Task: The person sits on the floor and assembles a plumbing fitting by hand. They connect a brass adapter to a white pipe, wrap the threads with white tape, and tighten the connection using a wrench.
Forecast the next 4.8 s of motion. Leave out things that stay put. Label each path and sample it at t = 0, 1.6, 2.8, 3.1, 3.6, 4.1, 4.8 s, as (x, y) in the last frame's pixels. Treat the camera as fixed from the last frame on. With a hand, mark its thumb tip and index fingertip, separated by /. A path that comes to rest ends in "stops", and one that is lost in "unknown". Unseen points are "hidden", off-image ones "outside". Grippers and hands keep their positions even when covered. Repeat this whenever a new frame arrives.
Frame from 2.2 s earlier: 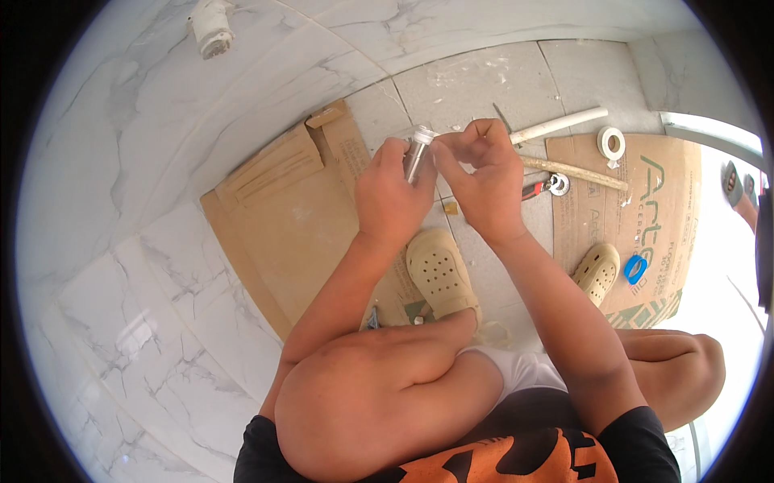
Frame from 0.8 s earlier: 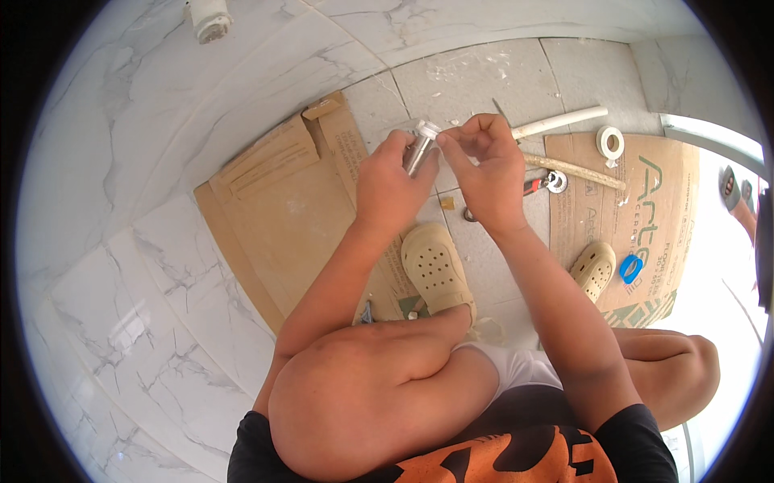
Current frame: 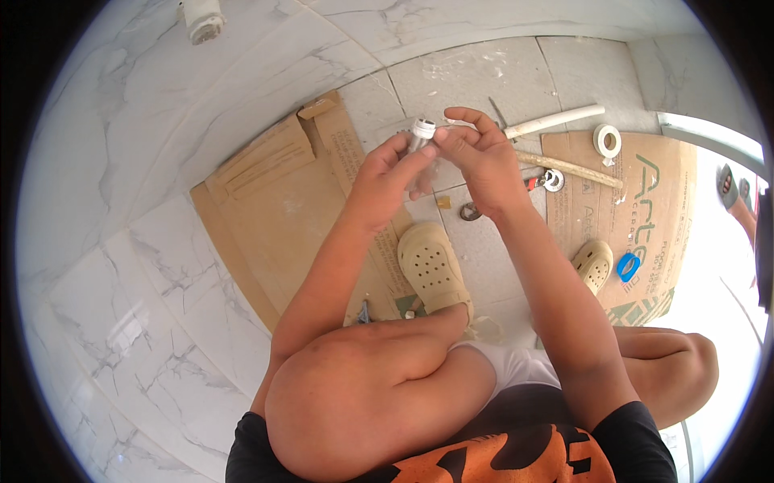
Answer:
chrome angle valve: (418, 142) (376, 175) (353, 181) (391, 170) (383, 162) (395, 159) (403, 158)
strands of white thread tape: (455, 126) (496, 112) (537, 126) (527, 124) (506, 122) (451, 135) (470, 116)
left hand: (428, 147)/(434, 149) (385, 187)/(378, 174) (361, 190)/(359, 185) (396, 182)/(391, 170) (390, 173)/(390, 168) (406, 178)/(407, 171) (408, 173)/(412, 176)
right hand: (440, 132)/(445, 114) (644, 65)/(637, 47) (722, 96)/(719, 84) (434, 189)/(433, 118) (574, 82)/(552, 58) (423, 158)/(421, 124) (417, 174)/(425, 123)

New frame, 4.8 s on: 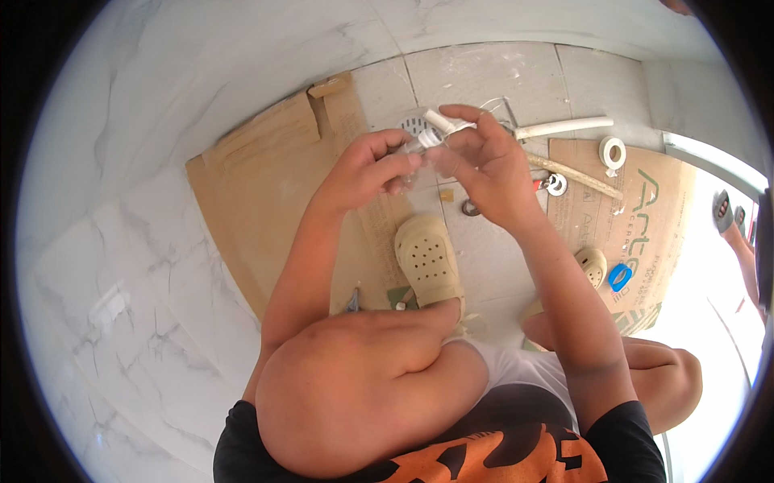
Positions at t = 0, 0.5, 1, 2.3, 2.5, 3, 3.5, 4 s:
chrome angle valve: (414, 146) (402, 166) (362, 168) (375, 153) (395, 156) (411, 151) stops
strands of white thread tape: (489, 111) (507, 126) hidden (627, 90) (512, 99) (465, 109) (455, 110) (485, 109)
left hand: (418, 162)/(420, 165) (402, 150)/(408, 169) (365, 152)/(368, 168) (372, 135)/(388, 156) (389, 134)/(410, 157) (405, 128)/(430, 146) (404, 132)/(428, 154) (420, 154)/(421, 150)
right hand: (430, 163)/(441, 113) (548, 116)/(542, 73) unknown

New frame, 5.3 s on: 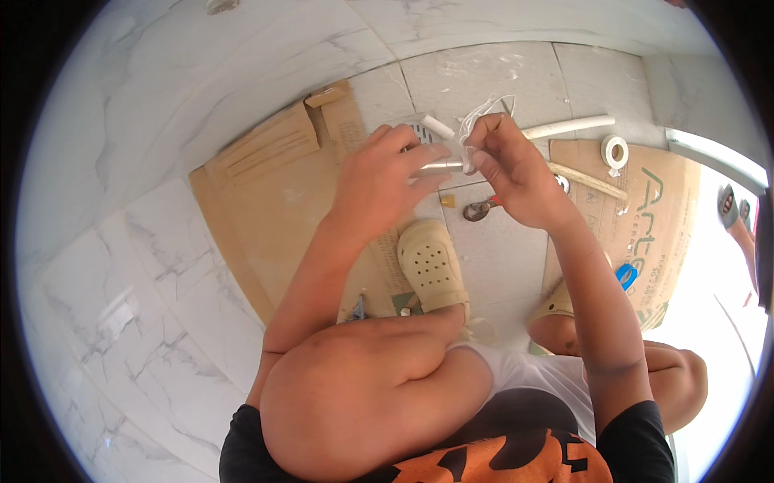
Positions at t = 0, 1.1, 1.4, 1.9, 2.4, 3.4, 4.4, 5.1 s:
chrome angle valve: (438, 167) (421, 147) (425, 144) (418, 149) (396, 150) (416, 169) (408, 162) (420, 147)
strands of white thread tape: (481, 116) (475, 121) (481, 119) (489, 112) (628, 77) (467, 117) (462, 120) (454, 127)
left hand: (437, 177)/(441, 155) (438, 160)/(429, 142) (438, 154)/(429, 142) (435, 159)/(421, 142) (407, 149)/(407, 147) (416, 144)/(431, 170) (401, 138)/(426, 163) (418, 155)/(430, 157)
right hand: (476, 156)/(474, 146) (462, 146)/(461, 115) (457, 138)/(467, 112) (529, 100)/(528, 83) (678, 69)/(673, 61) (454, 138)/(463, 131) (481, 103)/(485, 97) (453, 142)/(459, 113)

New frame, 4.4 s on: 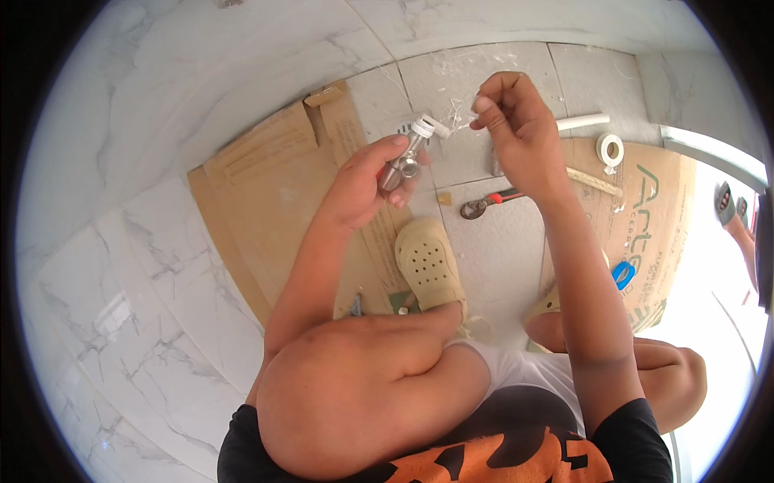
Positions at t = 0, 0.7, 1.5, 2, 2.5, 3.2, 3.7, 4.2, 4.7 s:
chrome angle valve: (405, 158) (418, 144) (393, 154) (413, 155) (420, 156) (430, 167) (427, 156) (433, 164) (421, 160)
strands of white thread tape: (458, 116) (450, 122) (463, 94) stops
left hand: (398, 135)/(424, 159) (415, 151)/(427, 154) (400, 148)/(395, 156) (401, 132)/(432, 140) (406, 133)/(442, 137) (405, 144)/(450, 150) (413, 140)/(447, 133) (414, 143)/(453, 142) (402, 131)/(445, 139)
right hand: (477, 100)/(481, 94) (450, 137)/(455, 109) (501, 74)/(492, 54) (482, 106)/(487, 82) (444, 142)/(460, 111) (454, 142)/(474, 110) (453, 144)/(472, 126) (449, 143)/(477, 124) (452, 133)/(469, 126)

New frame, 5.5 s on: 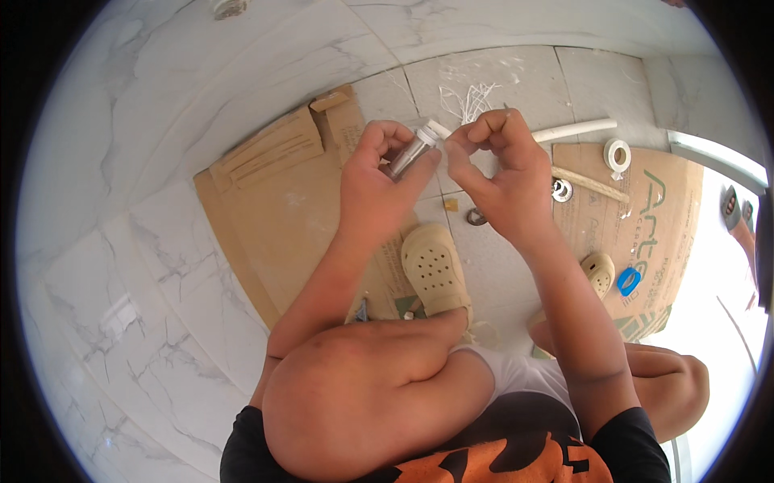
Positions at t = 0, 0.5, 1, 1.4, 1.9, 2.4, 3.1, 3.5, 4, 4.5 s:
chrome angle valve: (410, 153) (414, 155) (419, 155) (426, 165) (431, 170) (447, 178) (443, 191) (450, 196) (429, 188) hidden
round chrome flange: (561, 190) (561, 190) (561, 190) (561, 190) (559, 192) (528, 168) (485, 186) (488, 187) (503, 172) (478, 182)
left hand: (432, 150)/(413, 136) (427, 158)/(415, 141) (429, 160)/(422, 134) (431, 166)/(424, 118) (441, 176)/(425, 147) (462, 188)/(456, 171) (464, 210)/(460, 185) (463, 213)/(460, 184) (439, 192)/(432, 185) (447, 172)/(439, 162)
right hand: (450, 151)/(474, 138) (445, 151)/(473, 137) (458, 143)/(483, 124) (457, 157)/(471, 143) (553, 206)/(562, 189) (538, 195)/(539, 146) (496, 211)/(482, 156) (493, 198)/(477, 168) (516, 169)/(498, 157) (492, 174)/(477, 162)

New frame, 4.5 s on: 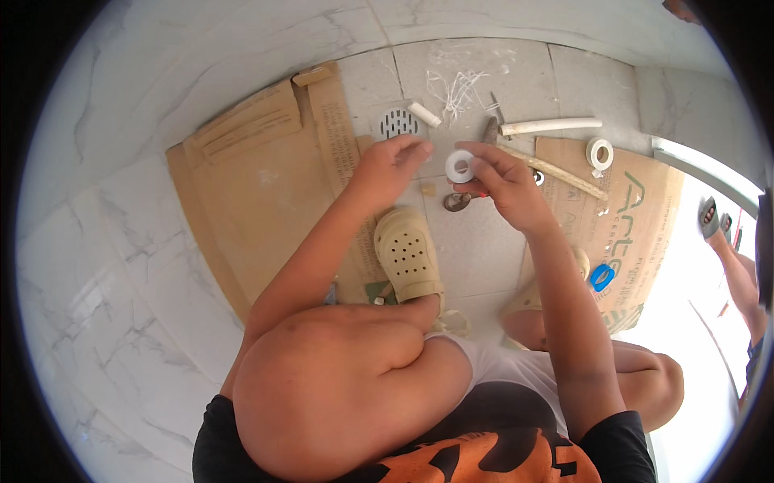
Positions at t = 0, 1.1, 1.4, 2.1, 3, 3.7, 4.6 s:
round chrome flange: (460, 167) (433, 156) (433, 156) (432, 147) (432, 147) (432, 157) (386, 139)
white protective film: hidden hidden hidden (440, 148) (457, 135) (441, 163) (472, 144)
left hand: (427, 155)/(420, 146) (428, 160)/(425, 157) (427, 163)/(427, 160) (434, 160)/(431, 137) (439, 168)/(434, 129) (430, 161)/(435, 155) (376, 131)/(379, 128)
right hand: (474, 160)/(459, 147) (437, 164)/(447, 140) (437, 163)/(442, 144) (445, 161)/(444, 145) (444, 147)/(446, 133) (448, 160)/(440, 148) (482, 135)/(475, 119)

